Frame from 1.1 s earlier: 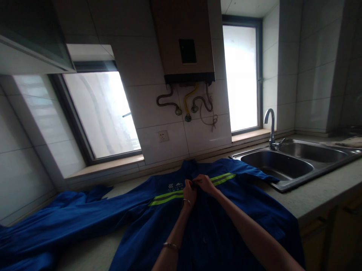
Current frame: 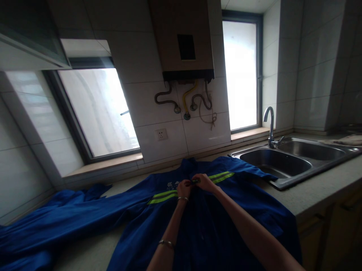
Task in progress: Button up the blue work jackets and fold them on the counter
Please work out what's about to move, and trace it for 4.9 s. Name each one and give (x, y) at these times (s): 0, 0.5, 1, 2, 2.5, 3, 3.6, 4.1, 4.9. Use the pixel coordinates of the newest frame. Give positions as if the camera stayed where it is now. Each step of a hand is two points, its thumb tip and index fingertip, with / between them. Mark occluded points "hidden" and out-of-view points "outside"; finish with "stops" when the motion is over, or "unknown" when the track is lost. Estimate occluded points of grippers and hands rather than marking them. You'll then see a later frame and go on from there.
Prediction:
left hand: (193, 186)/(191, 183) (193, 186)/(189, 181) (193, 185)/(191, 183) (192, 187)/(195, 186) (193, 189)/(197, 188) (192, 184)/(194, 184) (193, 183)/(195, 183) (194, 188)/(195, 184) (190, 182)/(191, 182)

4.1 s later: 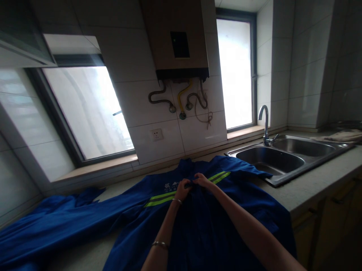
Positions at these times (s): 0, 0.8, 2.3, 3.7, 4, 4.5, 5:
blue work jacket with neon stripes: (190, 211) (190, 212) (192, 216) (193, 222) stops
left hand: (191, 188)/(192, 184) (186, 183)/(188, 182) (192, 211)/(194, 208) (193, 204)/(196, 208) (195, 205)/(197, 210) (193, 204)/(198, 204) (194, 203)/(197, 200)
right hand: (194, 182)/(194, 178) (191, 184)/(191, 175) (203, 197)/(192, 195) (202, 206)/(197, 202) (200, 207)/(196, 200) (199, 203)/(195, 201) (198, 203)/(193, 200)

